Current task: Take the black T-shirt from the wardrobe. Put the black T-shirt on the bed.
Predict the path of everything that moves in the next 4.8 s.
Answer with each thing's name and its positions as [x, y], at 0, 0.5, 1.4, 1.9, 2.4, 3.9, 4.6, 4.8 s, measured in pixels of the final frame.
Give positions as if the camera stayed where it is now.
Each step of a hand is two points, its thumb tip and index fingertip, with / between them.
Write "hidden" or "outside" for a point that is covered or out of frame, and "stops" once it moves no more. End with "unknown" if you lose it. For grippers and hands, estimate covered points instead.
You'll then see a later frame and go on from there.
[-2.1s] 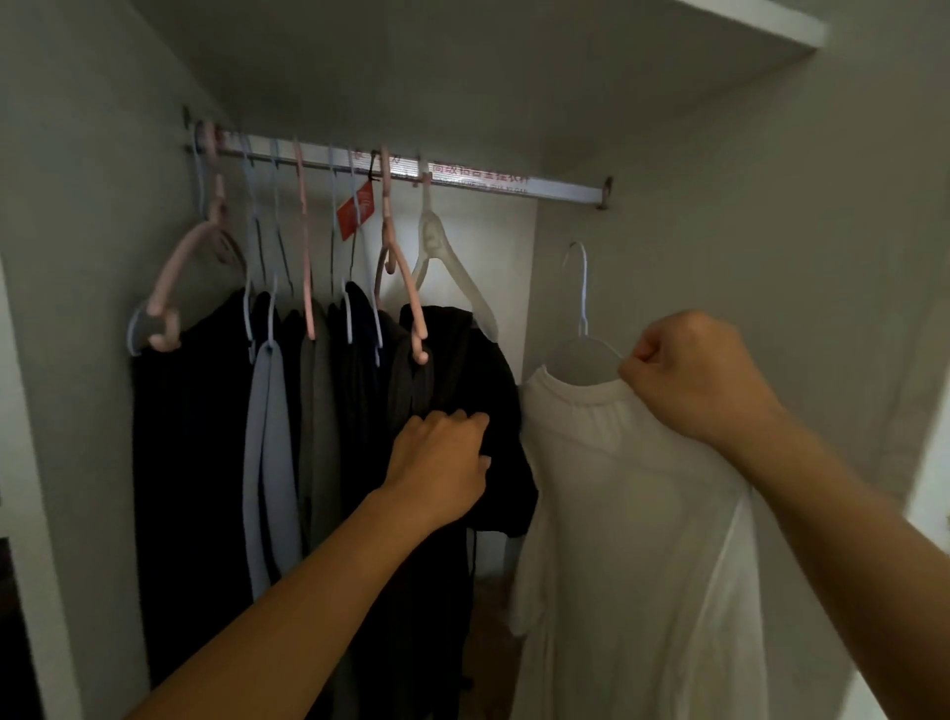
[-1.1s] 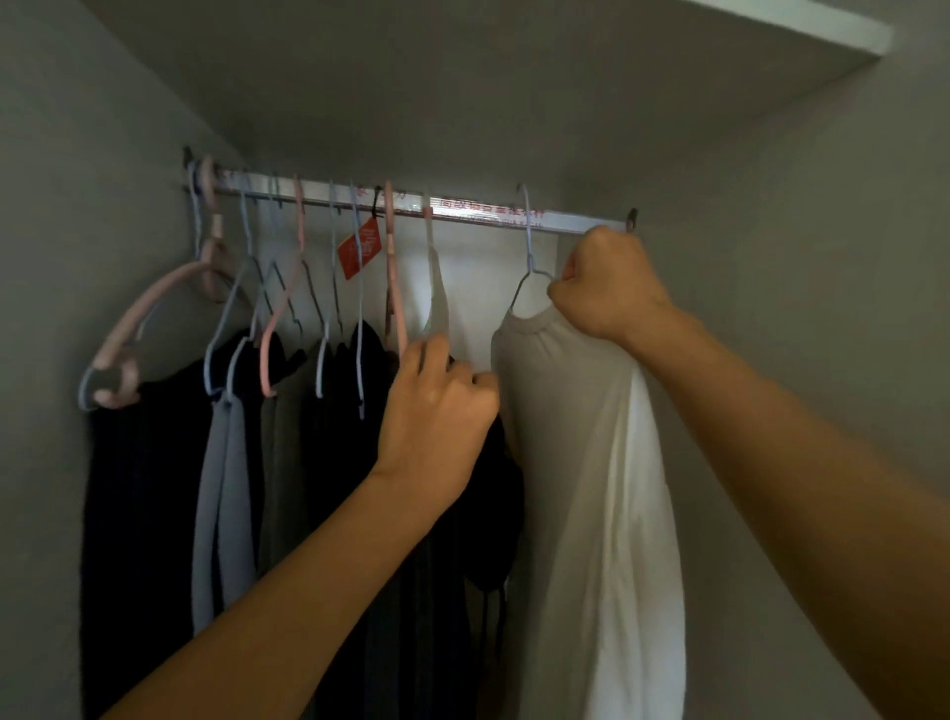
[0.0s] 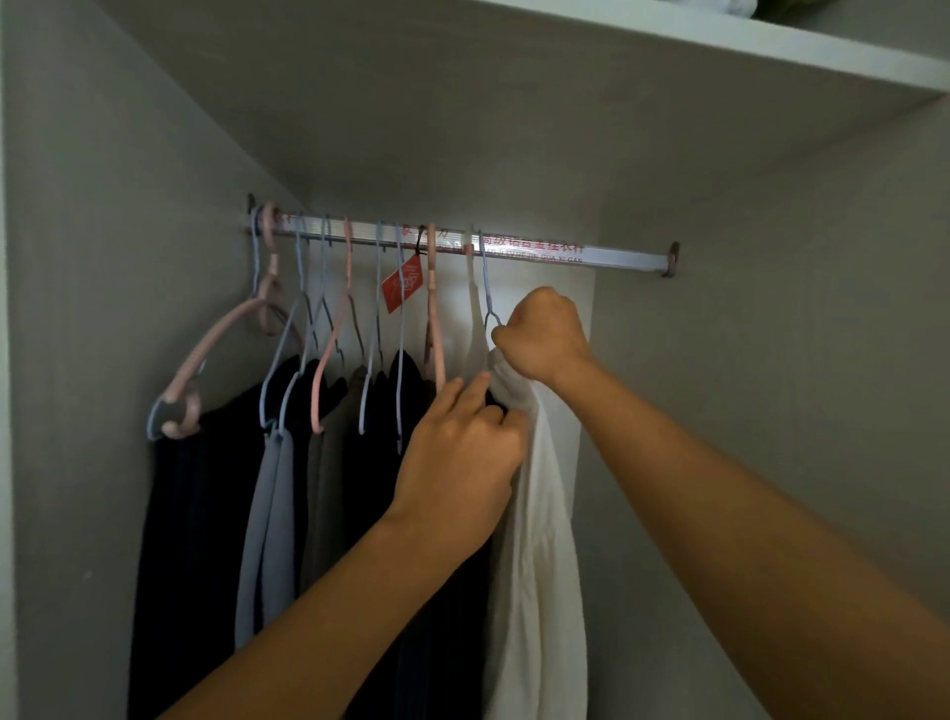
white T-shirt on hanger: [537, 557] [531, 601] outside outside hidden hidden hidden hidden
left hand: [467, 442]/[487, 451] [494, 504]/[493, 521] outside unknown
right hand: [513, 336]/[532, 337] [517, 340]/[538, 370] outside unknown

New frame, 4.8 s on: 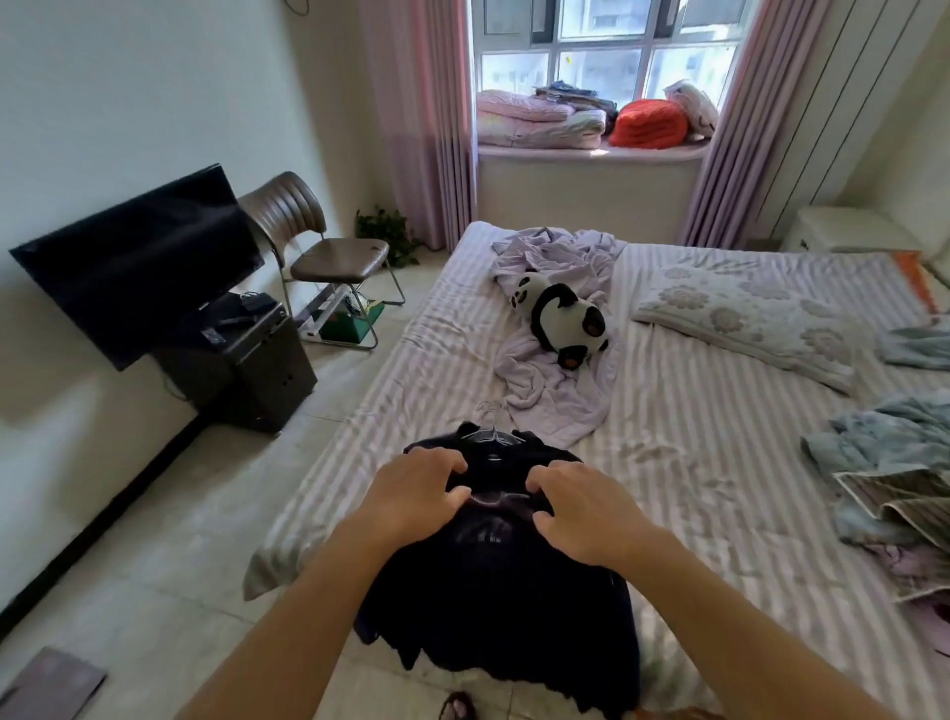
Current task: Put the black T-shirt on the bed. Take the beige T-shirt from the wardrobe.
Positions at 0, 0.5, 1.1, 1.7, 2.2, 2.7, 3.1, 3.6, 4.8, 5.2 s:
black printed T-shirt on hanger: [497, 572] [497, 572] [497, 572] [500, 566] [497, 538] [476, 483] [441, 398] [412, 365] outside hidden
left hand: [470, 483]/[466, 459] [439, 416]/[438, 406] [455, 437]/[452, 433] [455, 440]/[449, 435] [452, 411]/[450, 410] [407, 366]/[408, 357] [345, 273]/[345, 266] [279, 233]/[287, 225] unknown
right hand: [532, 503]/[528, 482] [509, 414]/[506, 401] [528, 436]/[525, 429] [522, 460]/[530, 438] [529, 418]/[523, 415] [506, 359]/[500, 358] [485, 251]/[480, 248] [458, 209]/[448, 202] outside unknown

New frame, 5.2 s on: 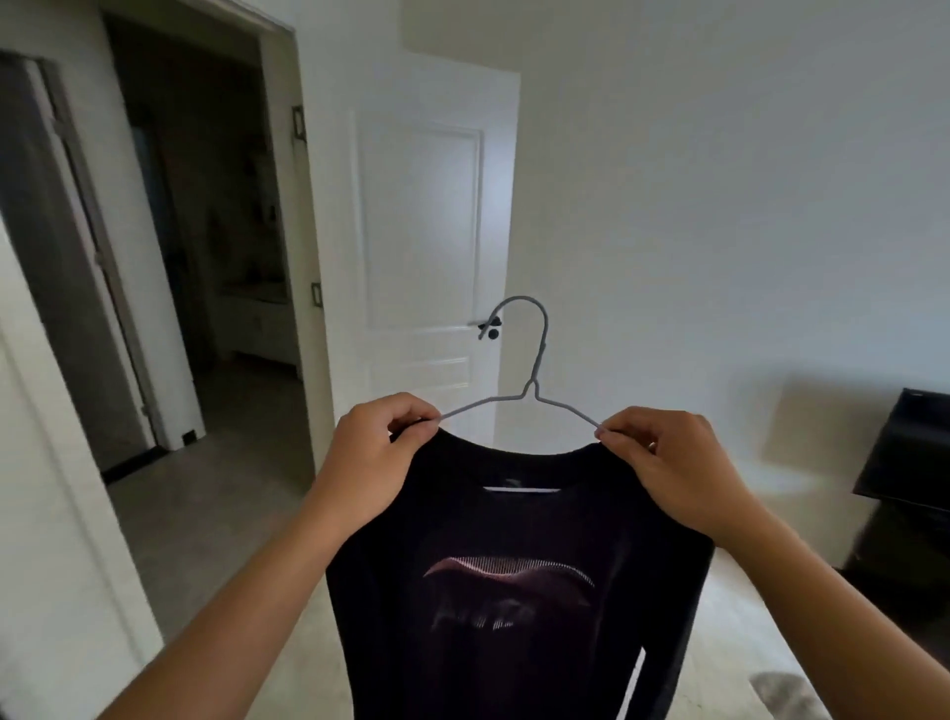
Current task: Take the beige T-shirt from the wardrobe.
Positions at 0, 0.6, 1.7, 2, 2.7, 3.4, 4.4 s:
black printed T-shirt on hanger: [508, 586] outside outside outside outside outside outside
left hand: [435, 421]/[448, 421] [17, 438]/[36, 437] outside outside outside outside outside
right hand: [603, 434]/[594, 442] [251, 415]/[244, 426] outside outside outside outside outside

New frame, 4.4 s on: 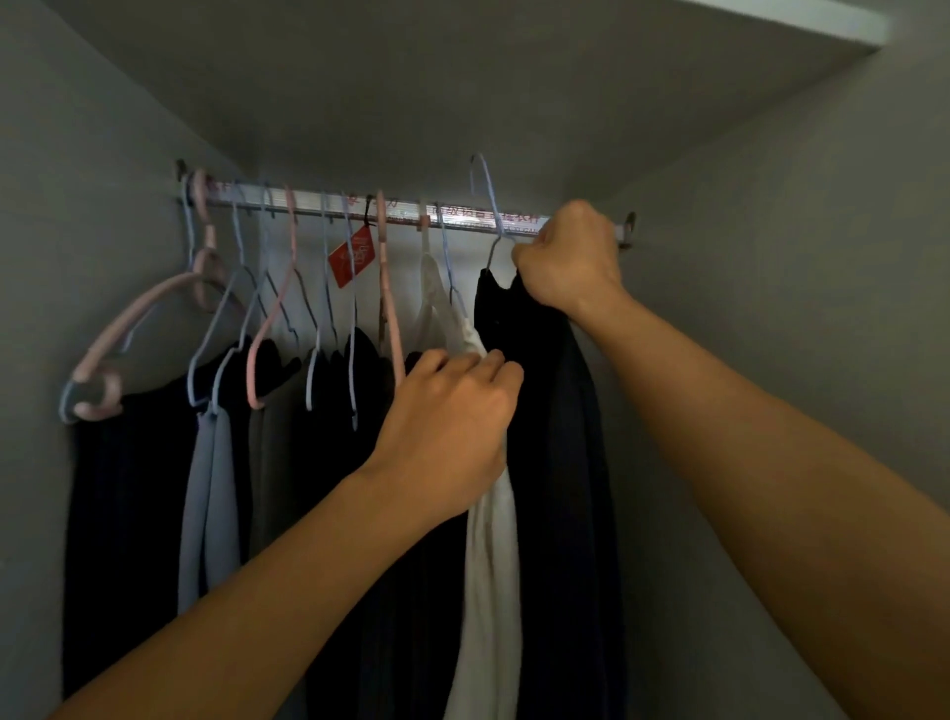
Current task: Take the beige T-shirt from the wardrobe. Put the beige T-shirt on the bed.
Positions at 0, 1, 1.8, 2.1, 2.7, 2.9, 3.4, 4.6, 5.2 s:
black printed T-shirt on hanger: [561, 505] [520, 580] hidden hidden hidden hidden hidden hidden hidden
left hand: [474, 416]/[502, 404] [494, 417]/[486, 402] [526, 688]/[506, 634] outside unknown
right hand: [528, 246]/[553, 261] [508, 331]/[512, 367] outside/[588, 675] outside unknown

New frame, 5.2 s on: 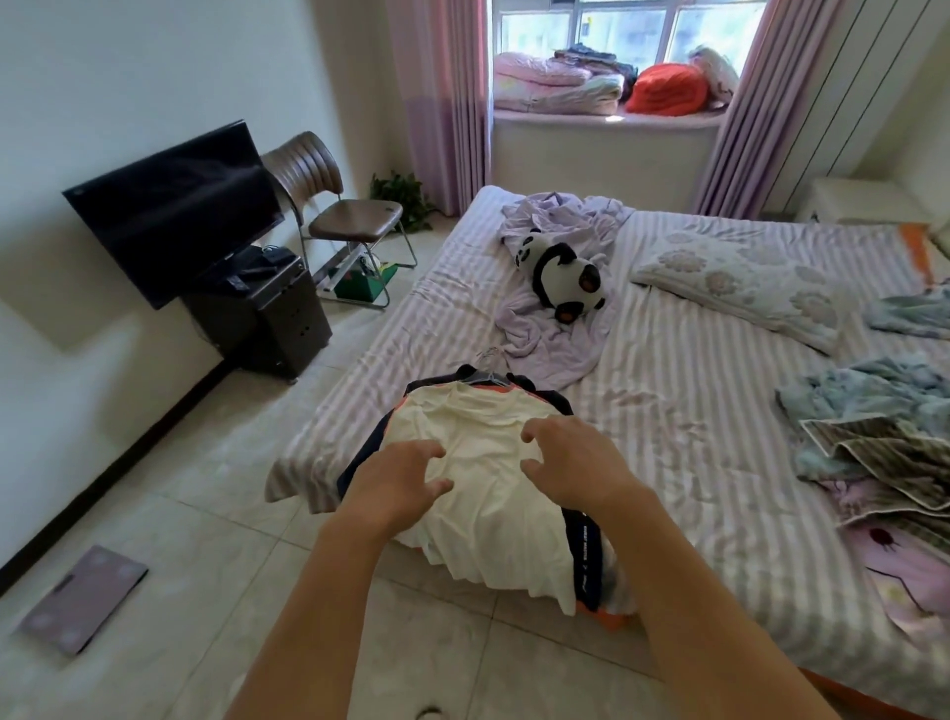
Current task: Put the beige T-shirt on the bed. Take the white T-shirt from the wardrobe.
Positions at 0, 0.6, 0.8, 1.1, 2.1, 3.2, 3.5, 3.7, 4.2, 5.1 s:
beige T-shirt on hanger: [482, 490] [482, 490] [482, 490] [482, 490] [479, 472] [463, 375] [418, 347] [383, 352] [279, 418] outside
left hand: [455, 475]/[445, 442] [464, 331]/[464, 319] [462, 325]/[463, 317] [460, 345]/[461, 339] [448, 379]/[449, 380] [402, 296]/[402, 288] [338, 267]/[339, 266] [271, 266]/[274, 256] [40, 342]/[26, 324] unknown
right hand: [523, 453]/[523, 431] [507, 337]/[506, 326] [511, 328]/[512, 324] [514, 339]/[516, 336] [518, 384]/[516, 383] [483, 278]/[480, 281] [440, 243]/[438, 244] [400, 233]/[400, 236] [266, 243]/[255, 249] unknown

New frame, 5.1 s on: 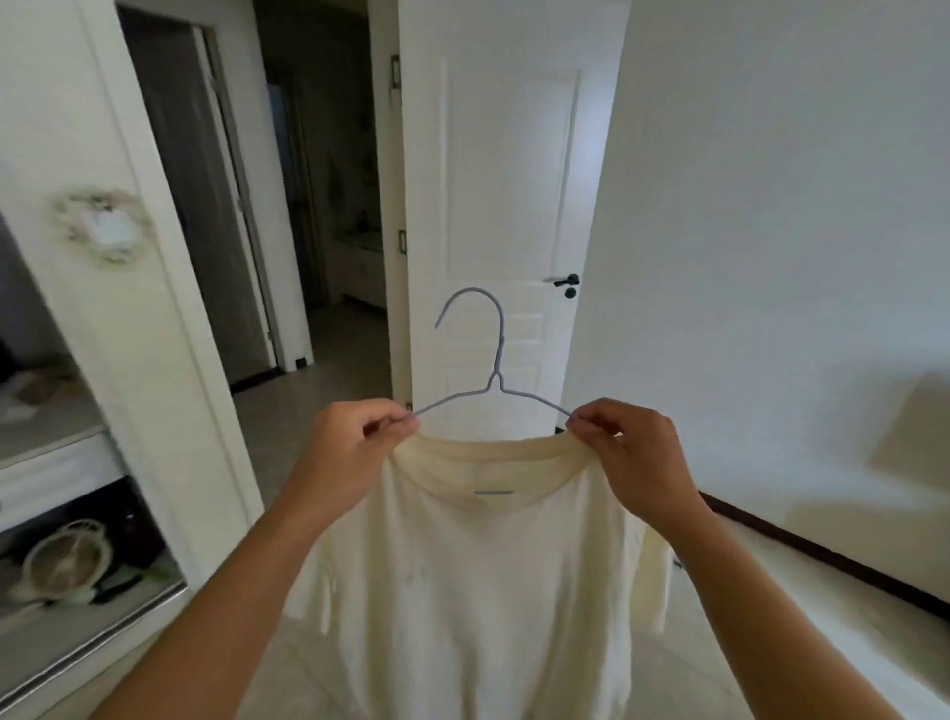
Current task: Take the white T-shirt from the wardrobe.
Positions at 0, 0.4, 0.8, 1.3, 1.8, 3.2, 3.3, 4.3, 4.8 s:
beige T-shirt on hanger: [482, 586] [268, 560] [93, 536] outside outside outside outside outside outside
left hand: [413, 419]/[419, 433] [115, 419]/[111, 434] outside outside outside outside outside outside outside
right hand: [575, 424]/[568, 434] [318, 394]/[298, 403] [115, 365]/[95, 372] outside outside outside outside outside outside

